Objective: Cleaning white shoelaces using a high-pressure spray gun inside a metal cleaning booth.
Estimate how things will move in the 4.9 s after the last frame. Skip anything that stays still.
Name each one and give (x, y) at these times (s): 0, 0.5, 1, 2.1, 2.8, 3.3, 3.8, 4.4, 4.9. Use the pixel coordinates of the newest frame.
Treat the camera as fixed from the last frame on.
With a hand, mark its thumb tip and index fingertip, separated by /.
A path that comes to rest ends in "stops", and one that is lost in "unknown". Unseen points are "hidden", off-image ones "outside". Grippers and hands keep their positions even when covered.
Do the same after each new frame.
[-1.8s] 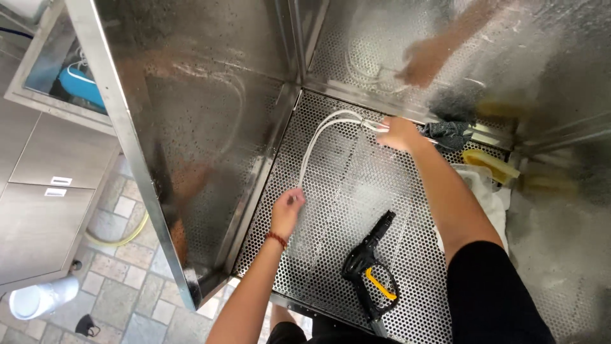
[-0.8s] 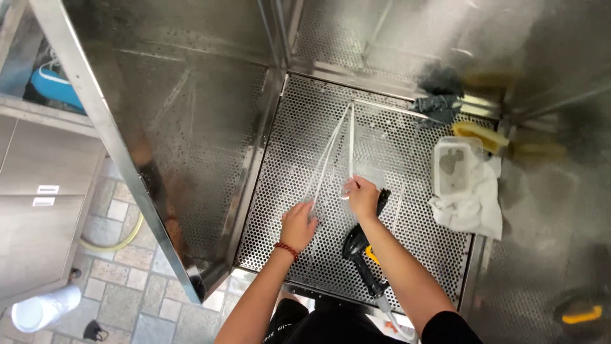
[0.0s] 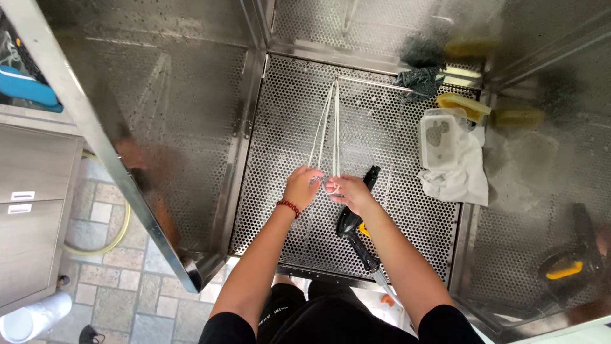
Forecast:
white shoelace: (332, 124) (329, 126) (328, 127) (330, 133) (331, 135) (325, 131) (320, 156) (322, 152) (303, 146)
left hand: (317, 182)/(320, 175) (328, 178)/(325, 182) (326, 186)/(322, 188) (328, 192)/(329, 193) (330, 198)/(333, 200) (303, 199)/(306, 202) (274, 252)/(270, 254) (261, 231)/(261, 232) (234, 255)/(240, 258)
right hand: (333, 178)/(330, 180) (329, 184)/(324, 188) (330, 178)/(324, 187) (335, 173)/(323, 178) (328, 180)/(322, 183) (350, 165)/(348, 168) (326, 251)/(326, 256) (341, 129)/(336, 124) (337, 84)/(343, 80)

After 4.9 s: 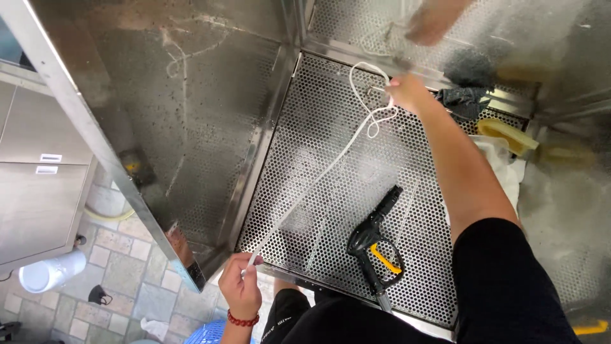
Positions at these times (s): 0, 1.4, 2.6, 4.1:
white shoelace: (339, 158) (307, 186) (339, 209) (342, 184)
left hand: (252, 262)/(257, 265) (262, 272)/(262, 273) (306, 306)/(306, 305) (309, 276)/(310, 276)
right hand: (384, 95)/(392, 91) (307, 315)/(307, 310) (316, 292)/(314, 284) (313, 275)/(313, 270)

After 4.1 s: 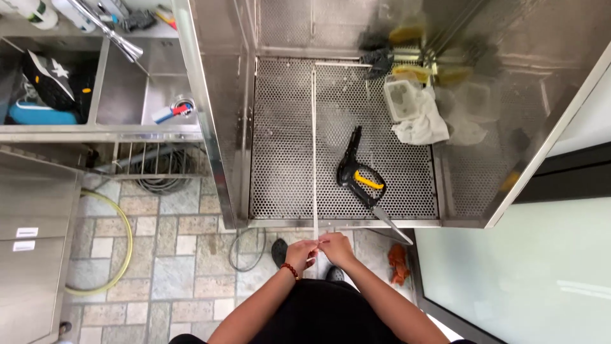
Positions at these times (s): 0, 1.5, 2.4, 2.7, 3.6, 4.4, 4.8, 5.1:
white shoelace: (315, 155) (316, 155) (309, 155) (304, 161) (302, 177) (305, 161) (305, 163) (306, 148)
left hand: (316, 243)/(318, 244) (321, 252)/(320, 253) (308, 258)/(307, 262) (297, 263)/(295, 267) (280, 306)/(275, 308) (281, 271)/(280, 274) (288, 264)/(288, 265) (292, 206)/(300, 209)
right hand: (320, 243)/(318, 241) (326, 246)/(325, 239) (301, 177)/(311, 168) (303, 147)/(301, 151) (312, 108)/(309, 110) (306, 150)/(301, 153) (304, 185)/(298, 188) (307, 208)/(299, 212)

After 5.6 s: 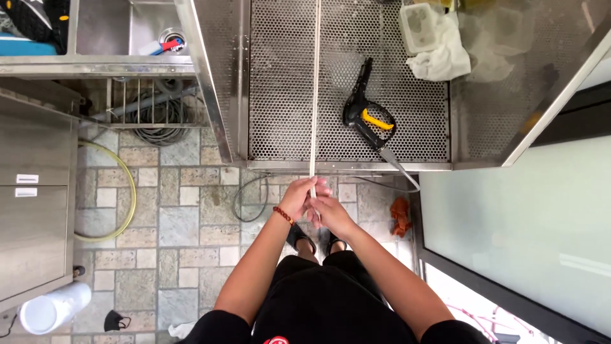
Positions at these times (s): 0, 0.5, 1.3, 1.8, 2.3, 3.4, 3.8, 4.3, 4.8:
white shoelace: (315, 100) (307, 94) (317, 105) (315, 105) (313, 109) (316, 109) (316, 105) (309, 115) (304, 112)
black spray gun with yellow trigger: (365, 113) (356, 114) (372, 111) (361, 83) (349, 57) outside (342, 14) (338, 106) (340, 157)
left hand: (313, 178)/(323, 182) (295, 190)/(303, 195) (318, 201)/(323, 206) (315, 213)/(318, 222) (309, 221)/(314, 228) (307, 223)/(316, 228) (307, 223)/(315, 227) (303, 224)/(309, 230) (300, 222)/(305, 229)
right hand: (314, 199)/(308, 208) (356, 142)/(370, 120) (385, 127)/(383, 116) (365, 95)/(366, 93) (353, 68)/(359, 68) outside (352, 19)/(352, 20) (347, 114)/(353, 112) (349, 154)/(357, 151)

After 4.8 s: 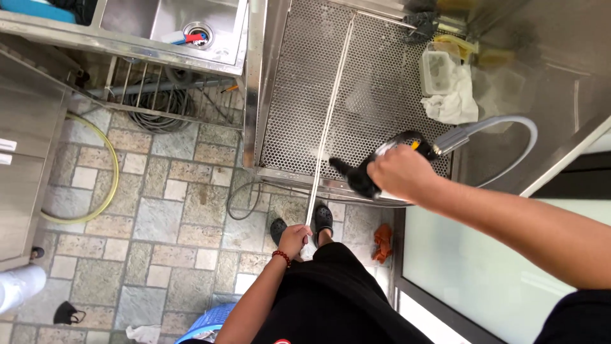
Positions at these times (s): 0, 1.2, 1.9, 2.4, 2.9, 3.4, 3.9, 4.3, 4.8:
white shoelace: (328, 122) (325, 121) (326, 119) (329, 119) (320, 120) (317, 120) (316, 122) (322, 112) (333, 68)
black spray gun with yellow trigger: (380, 172) (382, 88) (390, 43) (383, 38) (376, 104) (377, 134) (373, 164) (388, 166) (415, 153)
left hand: (307, 228)/(311, 236) (305, 230)/(308, 238) (301, 232)/(306, 239) (301, 231)/(307, 239) (298, 229)/(302, 237) (292, 227)/(296, 236) (295, 225)/(299, 234) (299, 205)/(305, 212) (323, 105)/(331, 110)
right hand: (384, 171)/(393, 169) (385, 93)/(389, 95) (392, 50)/(393, 53) (389, 42)/(388, 44) (380, 106)/(381, 107) (381, 142)/(384, 142) (385, 167)/(388, 166) (400, 171)/(398, 168) (428, 164)/(426, 158)

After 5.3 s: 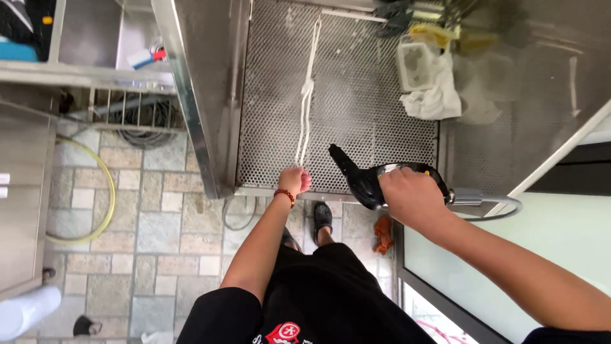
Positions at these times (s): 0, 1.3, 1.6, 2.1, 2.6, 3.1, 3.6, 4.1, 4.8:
white shoelace: (306, 96) (283, 105) (279, 105) (273, 107) (271, 102) stops
black spray gun with yellow trigger: (384, 183) (361, 189) (356, 186) (339, 176) (337, 167) (347, 192) (339, 191) (339, 180) (322, 173)
left hand: (302, 168)/(305, 174) (300, 179)/(305, 181) (301, 181)/(303, 182) (298, 181)/(302, 182) (295, 181)/(304, 182) (296, 177)/(299, 182) (295, 181)/(300, 187) (298, 178)/(301, 184) (299, 178)/(300, 185)
right hand: (397, 192)/(394, 189) (370, 192)/(372, 192) (362, 188)/(366, 187) (346, 179)/(350, 176) (349, 170)/(350, 166) (358, 196)/(359, 194) (348, 193)/(350, 191) (349, 186)/(350, 184) (330, 178)/(332, 174)

